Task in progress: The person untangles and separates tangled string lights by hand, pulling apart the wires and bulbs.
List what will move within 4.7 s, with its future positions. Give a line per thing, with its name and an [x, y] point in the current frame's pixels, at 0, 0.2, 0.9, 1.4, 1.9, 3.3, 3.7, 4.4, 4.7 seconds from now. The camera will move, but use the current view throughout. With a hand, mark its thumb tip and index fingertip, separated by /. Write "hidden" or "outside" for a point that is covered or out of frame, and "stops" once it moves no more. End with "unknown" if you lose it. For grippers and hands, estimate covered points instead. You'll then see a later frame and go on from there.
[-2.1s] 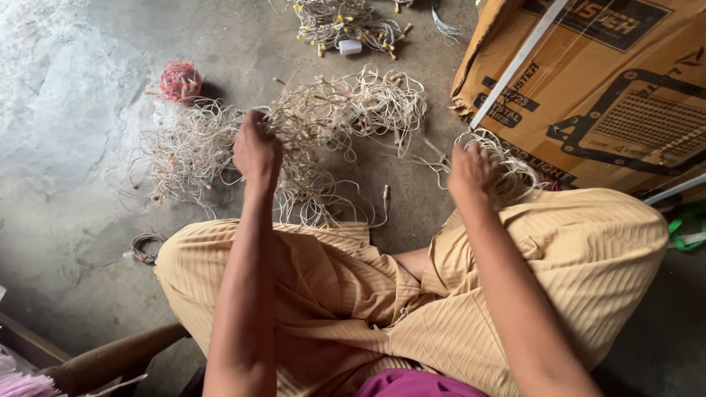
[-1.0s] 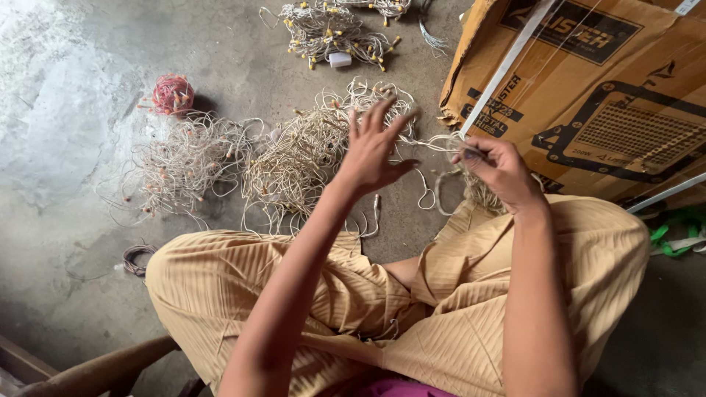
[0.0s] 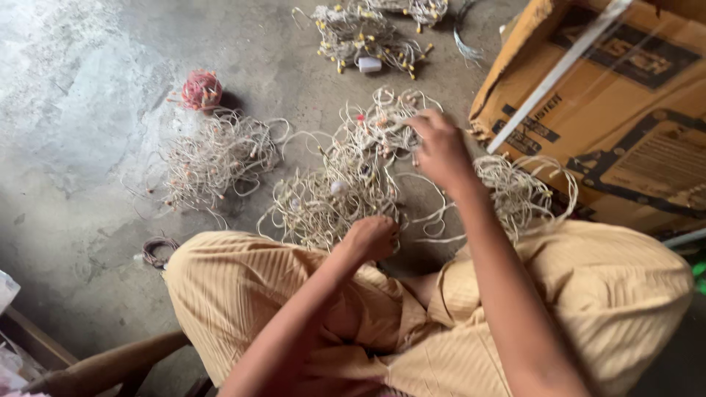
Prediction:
white string light bundle with pink bulbs: [388, 124] [391, 123] [496, 32] [676, 33] [699, 72] [487, 176] [574, 165] [693, 150] [693, 155]
loose tangle of cream string lights: [331, 204] [325, 202] [309, 211] [330, 214] [329, 204] [318, 212] [315, 218] [300, 195] [291, 238]
left hand: [390, 241]/[385, 239] [384, 241]/[382, 238] [408, 174]/[378, 138] [358, 163]/[356, 109] [331, 141]/[325, 146] [456, 150]/[453, 89] [411, 194]/[415, 159] [313, 154]/[316, 144] [367, 193]/[371, 145]
right hand: [427, 150]/[404, 126] [385, 154]/[377, 109] [463, 68]/[475, 61] [666, 2]/[681, 17] outside [487, 192]/[496, 153] [607, 155]/[633, 116] outside outside

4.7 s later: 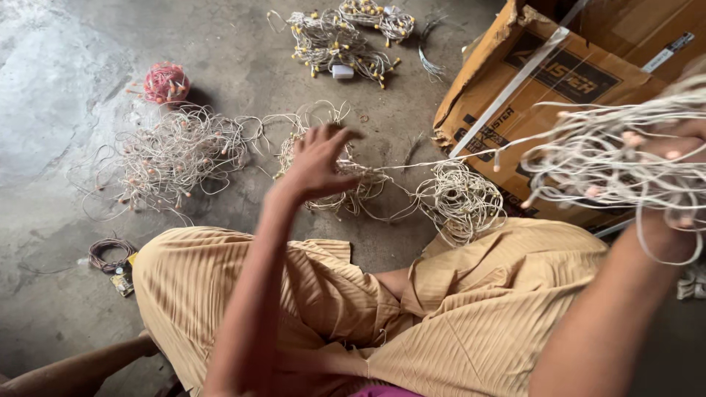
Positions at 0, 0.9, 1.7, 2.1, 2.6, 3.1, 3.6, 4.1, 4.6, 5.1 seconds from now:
white string light bundle with pink bulbs: [629, 154] [437, 179] [530, 155] [332, 188] [231, 180] [231, 161] [217, 163] stops
loose tangle of cream string lights: [329, 171] [329, 171] [329, 171] [329, 171] [329, 171] [329, 171] [369, 164] [328, 122] [333, 147] [337, 148]
left hand: [353, 184]/[360, 138] [413, 173]/[407, 175] [428, 199]/[412, 127] [356, 181]/[354, 147] [173, 145]/[103, 110] [260, 191]/[256, 166] [349, 203]/[331, 143] [305, 128]/[308, 129] [320, 156]/[316, 124] [318, 157]/[299, 131]
right hand: [682, 148]/[705, 129] [422, 190]/[425, 173] [583, 122]/[575, 123] [375, 190]/[375, 154] [340, 180]/[336, 143] [340, 242]/[337, 192] [401, 167]/[407, 149] [387, 209]/[406, 166] [614, 166]/[599, 178] [666, 176]/[636, 191]

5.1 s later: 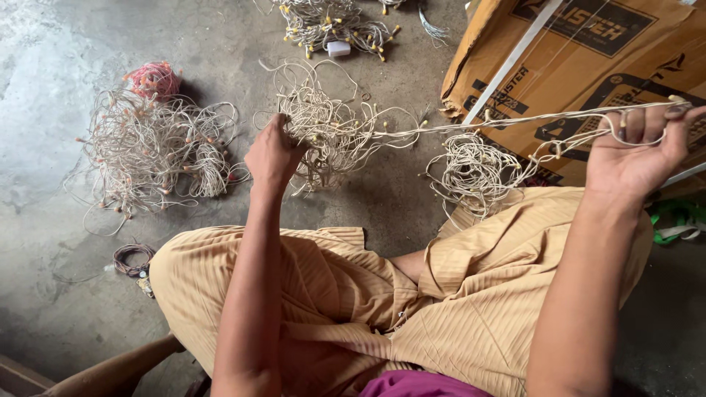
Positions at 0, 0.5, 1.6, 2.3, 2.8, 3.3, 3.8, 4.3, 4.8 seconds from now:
loose tangle of cream string lights: [325, 132] [322, 156] [319, 154] [365, 145] [365, 153] [370, 129] [368, 148] [390, 137] [362, 124]
left hand: [309, 143]/[285, 119] [448, 189]/[451, 134] [397, 177]/[406, 165] [354, 130]/[357, 115] [310, 97]/[320, 105] [411, 152]/[398, 130] [299, 96]/[302, 93] [276, 96]/[269, 91] [330, 114]/[333, 79]
right hand: [697, 111]/[661, 133] [656, 95]/[601, 134] [398, 184]/[397, 152] [495, 109]/[487, 124] [534, 100]/[526, 116] [441, 130]/[439, 133] [576, 112]/[572, 123] [549, 104]/[551, 107] [570, 80]/[568, 78]

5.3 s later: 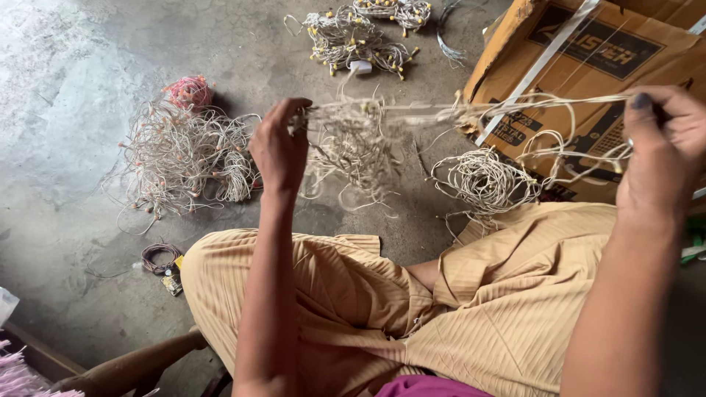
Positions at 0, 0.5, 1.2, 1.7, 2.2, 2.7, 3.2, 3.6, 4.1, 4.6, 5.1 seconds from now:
loose tangle of cream string lights: [351, 149] [376, 170] [393, 154] [396, 145] [376, 137] [359, 140] [359, 163] [356, 160] [358, 167] [360, 170] [367, 168]
left hand: [305, 112]/[309, 100] [357, 175]/[350, 107] [314, 118]/[313, 108] [426, 196]/[405, 139] [325, 120]/[323, 111] [282, 117]/[280, 108] [398, 186]/[388, 115] [339, 128]/[342, 121] [342, 132]/[343, 131] [341, 130]/[335, 124] [322, 138]/[327, 129]
right hand: [629, 97]/[629, 97] [519, 113]/[519, 124] [645, 113]/[698, 81] [437, 179]/[456, 124] [494, 122]/[492, 134] [647, 80]/[628, 103] [428, 174]/[426, 149] [474, 216]/[459, 172] [568, 144]/[567, 151] [659, 133]/[653, 139] outside/[694, 148]

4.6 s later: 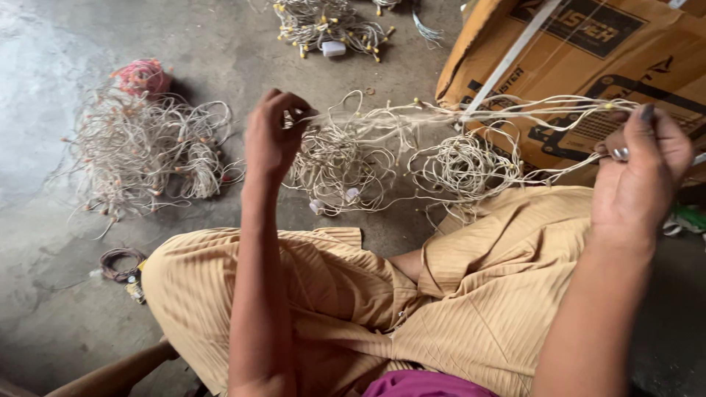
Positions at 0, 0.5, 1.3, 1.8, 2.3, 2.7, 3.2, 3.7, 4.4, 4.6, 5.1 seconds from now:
loose tangle of cream string lights: [340, 160] [347, 157] [345, 140] [292, 117] [316, 115] [252, 100] [312, 107] [332, 137] [333, 141] [333, 141] [326, 147]
coiled bunch of cream string lights: [463, 168] [463, 168] [473, 175] [468, 161] [480, 161] [451, 169] [490, 153] [474, 154] [454, 156] [436, 158] [428, 158]
left hand: [318, 117]/[311, 110] [297, 125]/[302, 115] [310, 130]/[312, 118] [250, 122]/[236, 114] [266, 114]/[256, 89] [192, 109]/[189, 94] [263, 97]/[257, 75] [313, 122]/[311, 113] [409, 148]/[377, 105] [402, 160]/[389, 138] [377, 184]/[375, 174]
right hand: [642, 114]/[635, 120] [690, 122]/[671, 128] [413, 176]/[415, 165] [563, 144]/[575, 140] [373, 183]/[412, 110] [468, 133]/[468, 129] [558, 113]/[563, 114] [374, 191]/[354, 160] [467, 148]/[483, 133] [427, 182]/[435, 139] [436, 160]/[446, 155]

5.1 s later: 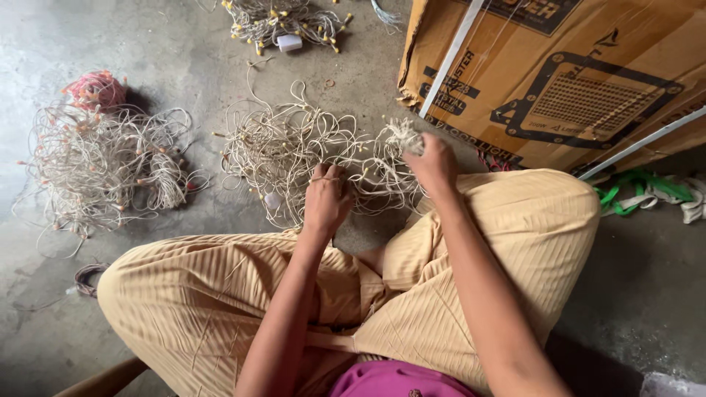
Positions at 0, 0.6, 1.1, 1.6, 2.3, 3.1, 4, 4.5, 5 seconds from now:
loose tangle of cream string lights: [289, 154] [298, 172] [298, 172] [315, 164] [319, 172] [281, 178] [258, 161] [245, 171] [291, 165]
coiled bunch of cream string lights: [397, 157] [560, 21] [588, 7] [590, 100] [658, 119] [445, 176] stops
left hand: [347, 187]/[345, 177] [401, 143]/[392, 108] [505, 167]/[489, 109] [350, 189]/[351, 196] [292, 176]/[289, 176] [400, 167]/[396, 160] [360, 195]/[355, 176] [334, 175]/[337, 176] [247, 116]/[254, 114]
right hand: [406, 158]/[417, 151] [654, 25]/[634, 7] outside [660, 93]/[632, 74] [704, 125]/[705, 108] [443, 148]/[440, 147] [405, 165]/[400, 157] [528, 129]/[529, 133] [623, 129]/[607, 133]

